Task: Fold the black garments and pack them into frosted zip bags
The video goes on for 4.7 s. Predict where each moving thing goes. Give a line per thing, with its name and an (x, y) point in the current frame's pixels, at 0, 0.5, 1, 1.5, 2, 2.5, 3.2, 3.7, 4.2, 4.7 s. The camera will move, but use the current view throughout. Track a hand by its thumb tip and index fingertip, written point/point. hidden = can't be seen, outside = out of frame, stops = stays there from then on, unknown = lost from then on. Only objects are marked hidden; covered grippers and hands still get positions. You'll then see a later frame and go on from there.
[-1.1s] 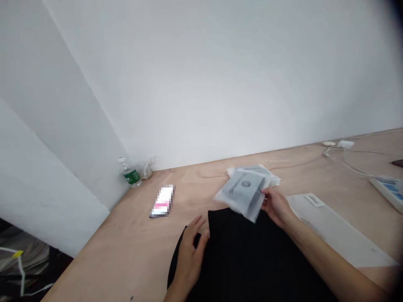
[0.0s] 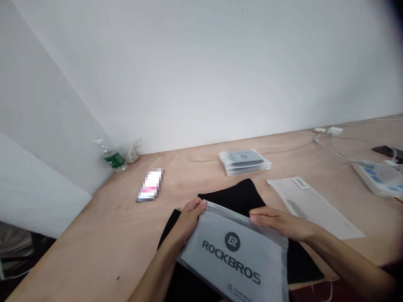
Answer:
frosted ROCKBROS zip bag: (236, 252) (233, 214) (239, 236) (233, 237) (303, 203) (308, 205) (317, 209) stops
black garment: hidden hidden (236, 236) (229, 239) (229, 230) (217, 225) (228, 239) (230, 240) (241, 242) (240, 243)
left hand: (209, 201)/(204, 213) (196, 197)/(196, 206) (211, 213)/(209, 211) (218, 224)/(216, 225) (205, 207)/(201, 208) (208, 213)/(206, 208) (205, 229)/(196, 204) (224, 226)/(225, 211) (200, 224)/(200, 213) (212, 237)/(200, 211)
right hand: (252, 218)/(264, 229) (276, 204)/(258, 202) (249, 224)/(244, 216) (240, 220)/(235, 215) (319, 185)/(317, 191) unknown

